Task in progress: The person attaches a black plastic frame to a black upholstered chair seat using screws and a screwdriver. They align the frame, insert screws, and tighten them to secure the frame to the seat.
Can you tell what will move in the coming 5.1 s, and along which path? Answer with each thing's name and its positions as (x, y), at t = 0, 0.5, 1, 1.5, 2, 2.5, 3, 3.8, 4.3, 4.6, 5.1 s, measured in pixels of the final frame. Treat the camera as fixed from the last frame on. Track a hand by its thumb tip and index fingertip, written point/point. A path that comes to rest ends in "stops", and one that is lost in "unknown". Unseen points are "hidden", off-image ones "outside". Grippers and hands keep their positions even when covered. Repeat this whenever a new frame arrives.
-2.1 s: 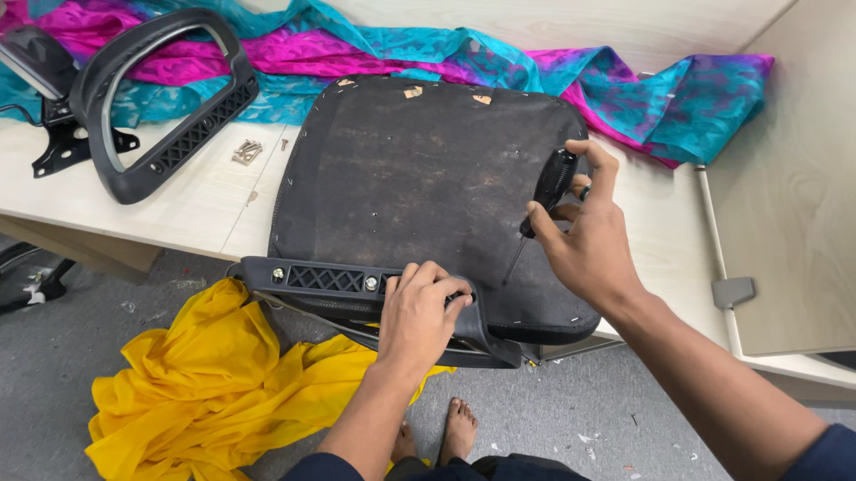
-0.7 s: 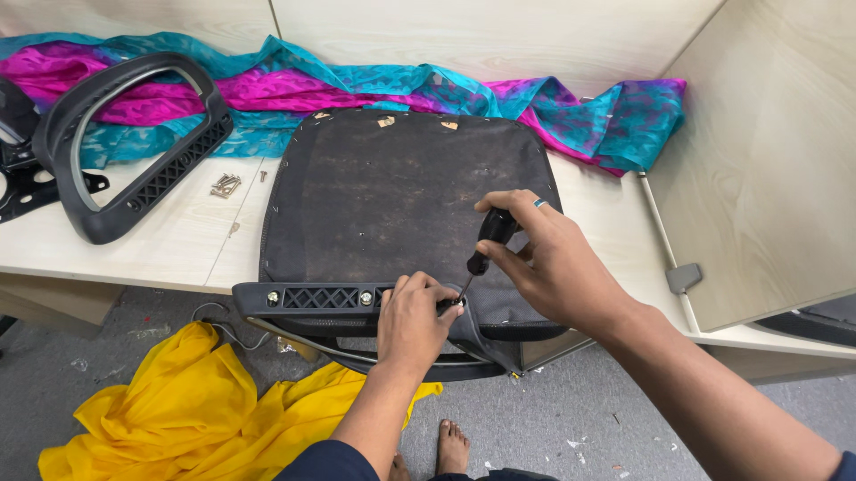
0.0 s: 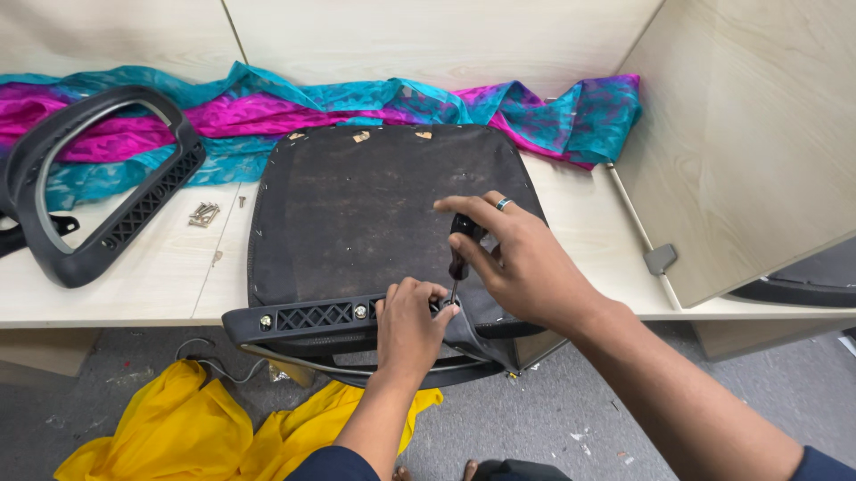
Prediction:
right hand: (453, 244)/(443, 208) (459, 224)/(458, 209) (442, 214)/(465, 218) (449, 218)/(467, 194) (466, 231)/(477, 223) (473, 245)/(484, 225) (474, 238)/(484, 218) (471, 247)/(484, 233) (481, 245)/(478, 220) (476, 254)/(474, 222) (457, 245)/(473, 235)

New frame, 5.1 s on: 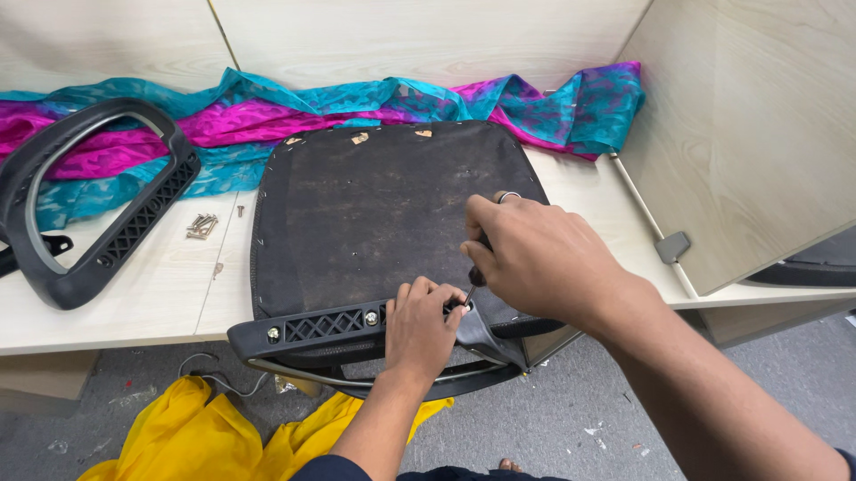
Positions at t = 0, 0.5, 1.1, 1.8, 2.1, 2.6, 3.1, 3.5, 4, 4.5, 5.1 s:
black-handled screwdriver: (479, 266) (499, 262) (506, 265) (504, 264) (505, 262) (496, 260) stops
left hand: (465, 312)/(463, 301) (464, 316)/(465, 302) (469, 318)/(465, 305) (468, 317)/(460, 298) (471, 331)/(460, 303) (473, 329)/(464, 307) (469, 322)/(467, 307) stops
right hand: (474, 249)/(489, 238) (505, 254)/(509, 220) (502, 242)/(528, 237) (497, 239)/(512, 233) (502, 251)/(508, 234) (494, 243)/(507, 230) (490, 248)/(493, 223) (494, 240)/(502, 234) (500, 250)/(503, 215) (499, 243)/(512, 225) (488, 243)/(502, 228)

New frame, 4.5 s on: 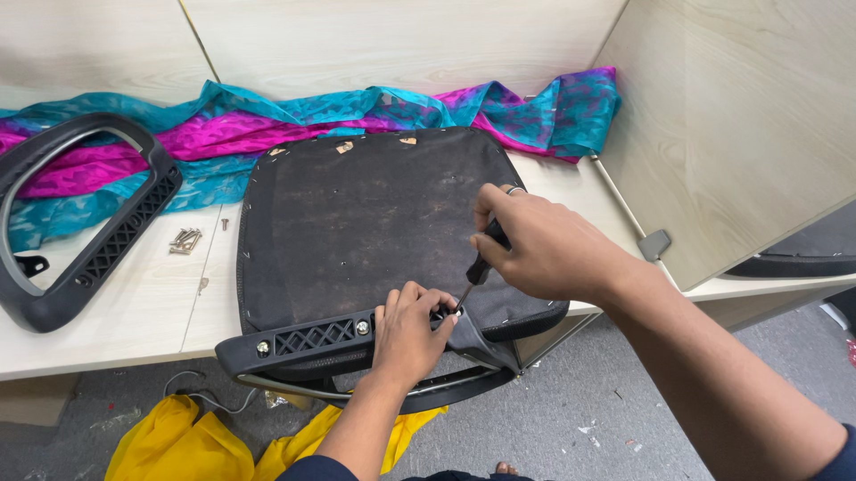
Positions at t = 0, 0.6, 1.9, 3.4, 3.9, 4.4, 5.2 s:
right hand: (484, 249)/(496, 230) (473, 249)/(487, 233) (470, 270)/(452, 232) (470, 249)/(472, 232) (455, 242)/(461, 231) (470, 252)/(465, 217) (475, 256)/(478, 221)

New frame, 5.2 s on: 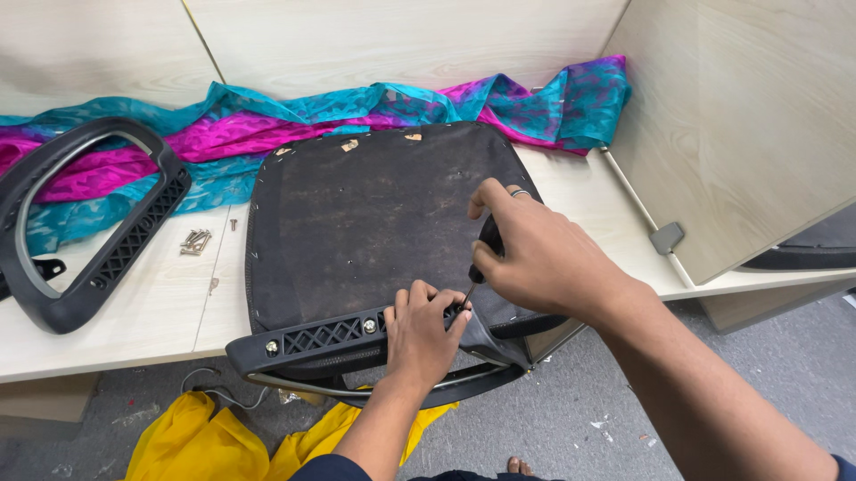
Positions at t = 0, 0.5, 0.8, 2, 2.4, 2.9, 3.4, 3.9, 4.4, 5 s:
right hand: (484, 253)/(487, 217) (481, 258)/(477, 234) (476, 245)/(482, 233) (492, 251)/(497, 235) (494, 262)/(493, 235) (487, 259)/(479, 235) (483, 255)/(486, 236) (483, 251)/(496, 237) (483, 256)/(483, 225) (496, 251)/(513, 237)

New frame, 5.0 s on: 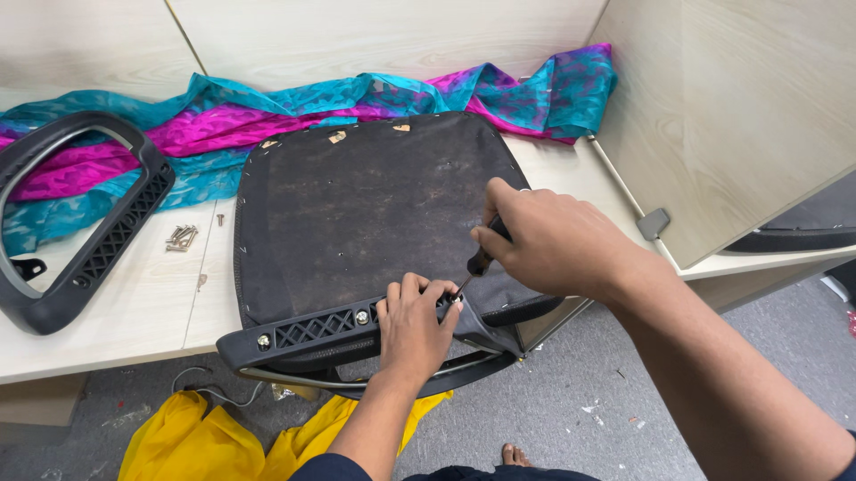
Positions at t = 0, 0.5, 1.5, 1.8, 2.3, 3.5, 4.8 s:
black-handled screwdriver: (483, 257) (490, 252) (474, 257) (467, 261) (479, 258) (461, 260) (474, 257)
left hand: (460, 311)/(455, 296) (461, 310)/(455, 293) (441, 293)/(453, 292) (445, 291)/(455, 296) (447, 310)/(455, 289) (445, 315)/(452, 291) (438, 319)/(446, 294)
right hand: (488, 238)/(505, 225) (487, 241)/(494, 208) (473, 236)/(480, 221) (468, 243)/(472, 221) (476, 230)/(492, 223) (461, 227)/(475, 220) (477, 230)/(495, 227)

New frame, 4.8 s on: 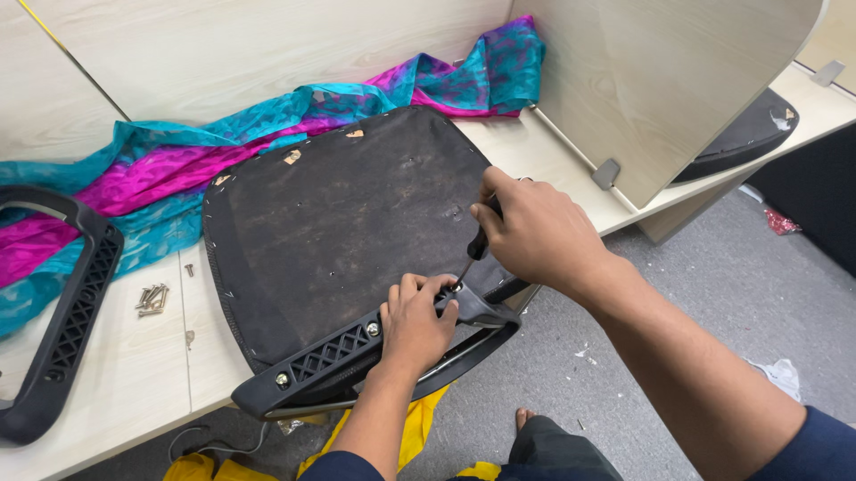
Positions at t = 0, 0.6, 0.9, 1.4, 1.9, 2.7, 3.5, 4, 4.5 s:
left hand: (453, 307)/(454, 281) (461, 297)/(456, 283) stops
right hand: (480, 213)/(495, 206) (476, 223)/(483, 211) (476, 226)/(485, 218) (476, 235)/(493, 215) (473, 236)/(485, 214) (460, 219)/(473, 207) (472, 224)/(474, 212) (477, 217)/(491, 205) (482, 231)/(474, 203)

